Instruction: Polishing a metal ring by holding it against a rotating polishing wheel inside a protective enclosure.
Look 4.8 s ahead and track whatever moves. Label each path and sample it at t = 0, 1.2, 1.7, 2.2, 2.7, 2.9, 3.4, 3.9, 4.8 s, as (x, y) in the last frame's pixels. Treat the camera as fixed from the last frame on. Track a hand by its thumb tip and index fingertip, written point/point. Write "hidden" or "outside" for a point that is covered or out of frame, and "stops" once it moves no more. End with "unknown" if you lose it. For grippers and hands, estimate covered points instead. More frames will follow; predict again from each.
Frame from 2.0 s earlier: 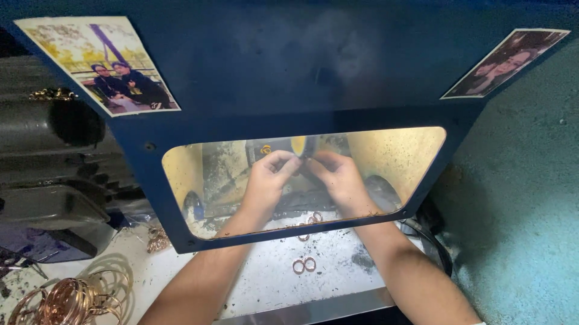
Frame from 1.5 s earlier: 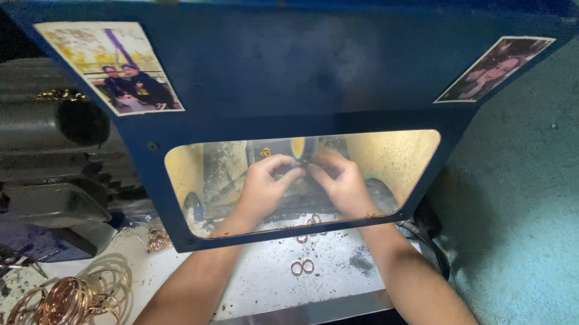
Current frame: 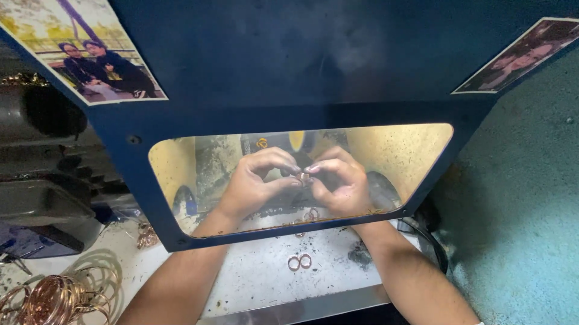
rose-gold metal ring: (303, 178) (300, 171) (303, 166) (300, 155) stops
left hand: (302, 183)/(301, 172) (296, 173)/(296, 165) (299, 166)/(295, 154) (298, 162)/(299, 160) stops
right hand: (308, 178)/(309, 172) (304, 174)/(303, 166) (306, 168)/(304, 164) (300, 157)/(302, 155) (303, 164)/(304, 159) (303, 159)/(302, 155) stops

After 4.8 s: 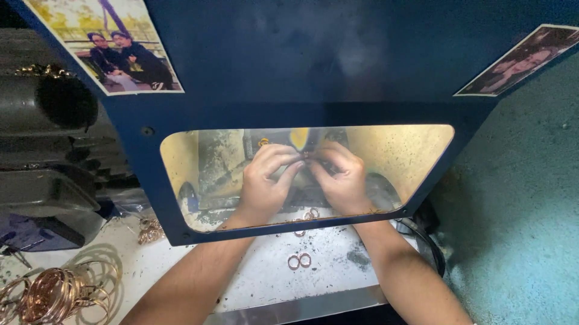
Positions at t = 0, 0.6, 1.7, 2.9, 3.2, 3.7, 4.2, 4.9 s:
rose-gold metal ring: (305, 156) (309, 158) (306, 159) (298, 154) (296, 153) (300, 170) (304, 158) (302, 156)
left hand: (301, 161)/(302, 159) (306, 165)/(306, 162) (303, 166)/(303, 162) (294, 157)/(294, 150) (297, 158)/(295, 152) (303, 173)/(302, 167) (304, 164)/(302, 162) (300, 161)/(299, 161)
right hand: (306, 157)/(307, 156) (312, 160)/(311, 159) (308, 159)/(307, 159) (298, 152)/(297, 151) (302, 151)/(299, 151) (302, 175)/(303, 171) (304, 158)/(305, 156) (301, 157)/(306, 151)

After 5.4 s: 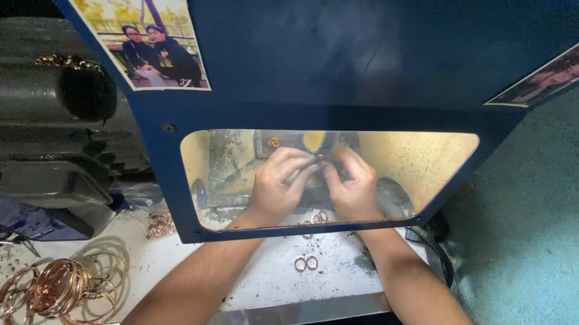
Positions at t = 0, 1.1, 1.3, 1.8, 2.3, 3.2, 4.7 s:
rose-gold metal ring: (319, 158) (326, 169) (318, 171) (315, 157) (312, 155) (299, 152) (311, 172)
left hand: (317, 164)/(317, 162) (318, 170)/(317, 166) (316, 174)/(319, 163) (312, 158)/(313, 154) (312, 159)/(311, 155) (301, 156)/(297, 154) (310, 172)/(311, 168)
right hand: (322, 160)/(321, 157) (328, 170)/(326, 171) (322, 172)/(319, 172) (316, 153)/(312, 156) (310, 153)/(308, 157) (307, 172)/(312, 152) (315, 177)/(316, 173)

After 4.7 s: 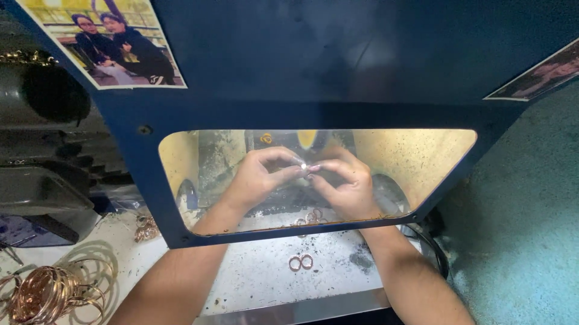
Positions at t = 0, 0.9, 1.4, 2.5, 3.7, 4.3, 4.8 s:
rose-gold metal ring: (305, 169) (310, 154) (312, 154) stops
left hand: (304, 170)/(304, 165) (307, 158)/(308, 156) (309, 160)/(310, 157) (308, 158)/(310, 155) (310, 162)/(312, 159) (314, 164)/(316, 163) (311, 161)/(313, 158)
right hand: (309, 174)/(310, 170) (311, 155)/(312, 151) (311, 157)/(316, 151) (315, 156)/(316, 156) (315, 157)/(316, 154) (325, 158)/(321, 158) (318, 153)/(319, 160)

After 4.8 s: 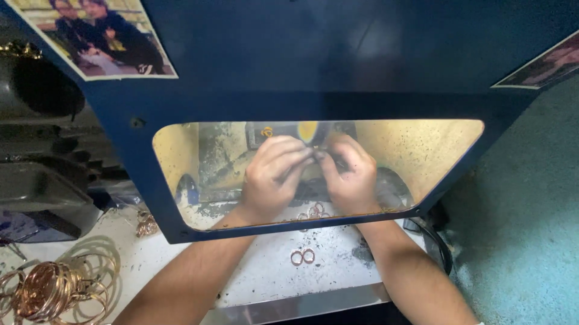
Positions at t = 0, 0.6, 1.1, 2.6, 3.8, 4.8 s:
rose-gold metal ring: (316, 150) (319, 153) (312, 151) (311, 208) hidden hidden
rose-gold metal ring: (297, 257) (297, 257) (297, 257) (297, 257) (299, 192) (309, 168)
left hand: (312, 156)/(313, 153) (314, 161)/(315, 156) (307, 155)/(306, 147) (306, 168)/(309, 161) (306, 167)/(309, 158) (308, 176)/(308, 151)
right hand: (318, 147)/(320, 154) (320, 154)/(319, 154) (314, 153)/(313, 146) (312, 204)/(308, 208) (295, 194)/(296, 188) (313, 164)/(310, 163)

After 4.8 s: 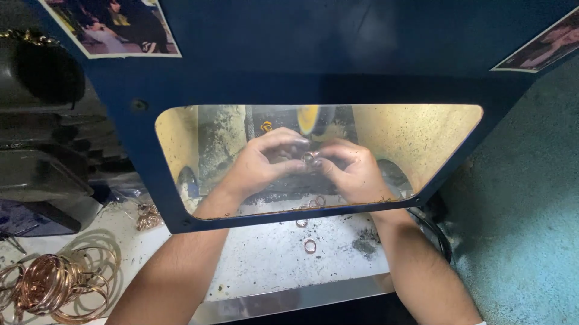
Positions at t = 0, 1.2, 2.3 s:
left hand: (308, 168)/(308, 143) (305, 167)/(299, 157) (306, 164)/(302, 152)

